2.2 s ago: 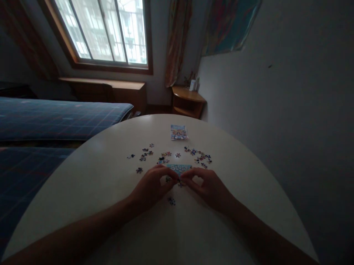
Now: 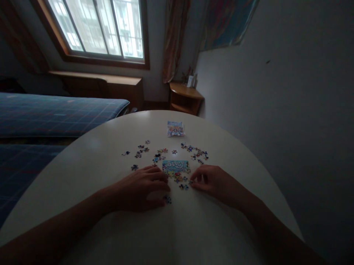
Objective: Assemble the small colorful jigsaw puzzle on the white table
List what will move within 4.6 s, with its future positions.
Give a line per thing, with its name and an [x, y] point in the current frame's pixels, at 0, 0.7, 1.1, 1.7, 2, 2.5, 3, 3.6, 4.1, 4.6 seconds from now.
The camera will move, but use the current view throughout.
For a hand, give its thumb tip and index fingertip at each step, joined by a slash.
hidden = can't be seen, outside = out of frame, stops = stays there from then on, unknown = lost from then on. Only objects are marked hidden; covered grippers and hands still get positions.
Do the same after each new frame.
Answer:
small blue jigsaw segment: [168, 199] [166, 193] [166, 183] [166, 182] [166, 182] [166, 185] [165, 195] stops
left hand: [164, 203]/[170, 195] [165, 192]/[162, 194] [163, 184]/[162, 185] [157, 182]/[159, 179] [154, 177]/[156, 174] [139, 161]/[141, 155] [154, 165]/[156, 162] [153, 169]/[155, 169] [154, 170]/[155, 172] [155, 170]/[159, 170]
right hand: [194, 184]/[191, 183] [192, 186]/[189, 184] [190, 186]/[186, 183] [184, 190]/[179, 188] [184, 189]/[179, 188] [169, 189]/[166, 183] [169, 198]/[166, 194] [173, 194]/[170, 190] [172, 194]/[169, 190] [196, 161]/[193, 157]

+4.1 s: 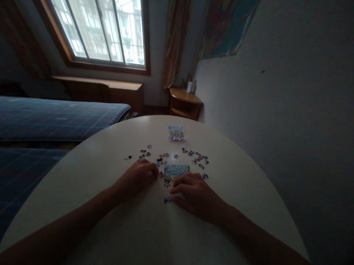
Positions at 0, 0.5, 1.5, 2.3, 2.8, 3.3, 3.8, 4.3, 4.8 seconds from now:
orange multicolored jigsaw piece: hidden hidden hidden [195, 164] [194, 163] [194, 163] [195, 163] [176, 181] [181, 178]
left hand: [155, 174]/[157, 176] [157, 175]/[160, 175] [154, 171]/[159, 167] [154, 171]/[160, 167] [154, 171]/[160, 167] [155, 171]/[160, 167] [154, 172]/[160, 167] [161, 177]/[167, 173] [166, 188]/[176, 182]
right hand: [174, 199]/[171, 194] [197, 166]/[194, 162] [200, 159]/[200, 157] [197, 162]/[194, 160] [195, 161]/[195, 160] [195, 161]/[195, 162] [196, 161]/[198, 164] [177, 183]/[182, 186] [185, 179]/[184, 177]

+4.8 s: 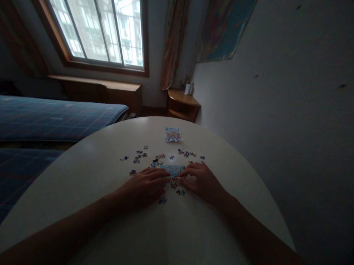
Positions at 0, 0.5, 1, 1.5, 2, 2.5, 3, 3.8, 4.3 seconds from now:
teal and orange jigsaw segment: [180, 192] [177, 192] [173, 192] [177, 192] stops
left hand: [162, 189]/[172, 182] [162, 189]/[171, 183] [161, 190]/[171, 182] [165, 207]/[177, 200] [165, 210]/[177, 201] [166, 208]/[179, 201] [167, 214]/[180, 198] [173, 221]/[183, 197] [168, 191]/[174, 185]
right hand: [180, 179]/[180, 178] [174, 186]/[172, 180] [171, 195]/[177, 195] [182, 196]/[181, 192] [182, 196]/[179, 189] [182, 196]/[179, 192] [181, 196]/[178, 195] [191, 167]/[190, 164] [189, 167]/[190, 167]

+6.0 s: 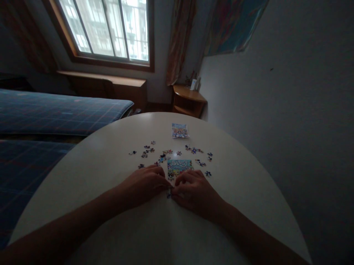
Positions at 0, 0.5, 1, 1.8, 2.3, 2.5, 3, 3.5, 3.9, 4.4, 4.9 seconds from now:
left hand: [164, 187]/[172, 189] [165, 181]/[169, 175] [167, 181]/[169, 169] [166, 178]/[170, 170] [167, 179]/[175, 176] stops
right hand: [173, 197]/[173, 195] [173, 193]/[174, 192] [176, 185]/[174, 184] [174, 183]/[173, 181] [174, 183]/[174, 185] [174, 185]/[174, 186] [196, 162]/[193, 161] [201, 153]/[200, 149] [200, 154]/[200, 152] [189, 148]/[189, 146] [190, 150]/[190, 149]

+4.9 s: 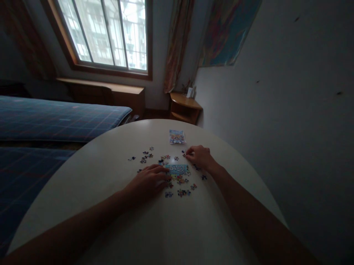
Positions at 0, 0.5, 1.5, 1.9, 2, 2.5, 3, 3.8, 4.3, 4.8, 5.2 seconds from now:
left hand: [166, 183]/[172, 180] [164, 182]/[171, 180] [134, 150]/[136, 149] [132, 149]/[136, 149] [132, 149]/[135, 149] [132, 156]/[131, 156] [154, 161]/[156, 159] [152, 170]/[153, 169] [150, 167]/[151, 165] [146, 158]/[150, 156] [148, 158]/[153, 151]
right hand: [187, 155]/[186, 155] [189, 157]/[187, 157] [195, 163]/[196, 156] stops

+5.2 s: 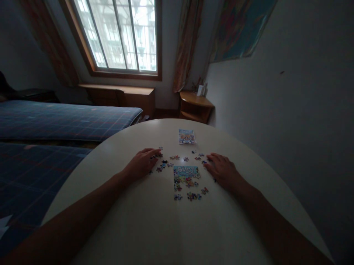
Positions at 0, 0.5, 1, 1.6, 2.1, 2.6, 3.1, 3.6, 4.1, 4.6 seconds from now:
small blue jigsaw segment: [178, 197] [178, 197] [178, 197] [178, 197] [178, 197] [178, 197] [178, 197] [178, 197] [178, 197] [178, 206]
red and blue jigsaw piece: [159, 169] [159, 169] [159, 169] [159, 169] [159, 169] [159, 169] [159, 172] [160, 193] [167, 196] [173, 197]
left hand: [157, 158]/[162, 151] [157, 160]/[159, 146] [157, 158]/[159, 150] [159, 155]/[161, 151] [161, 158]/[166, 156] [156, 160]/[160, 158] [156, 166]/[161, 165] [159, 193]/[161, 194] [165, 200]/[166, 193] [171, 198]/[175, 200]
right hand: [206, 164]/[206, 158] [206, 163]/[207, 158] [208, 164]/[206, 158] [207, 164]/[206, 157] [207, 164]/[206, 158] [207, 165]/[206, 158] [207, 165]/[206, 158] [207, 164]/[206, 158] [206, 166]/[206, 169] [185, 211]/[184, 214]

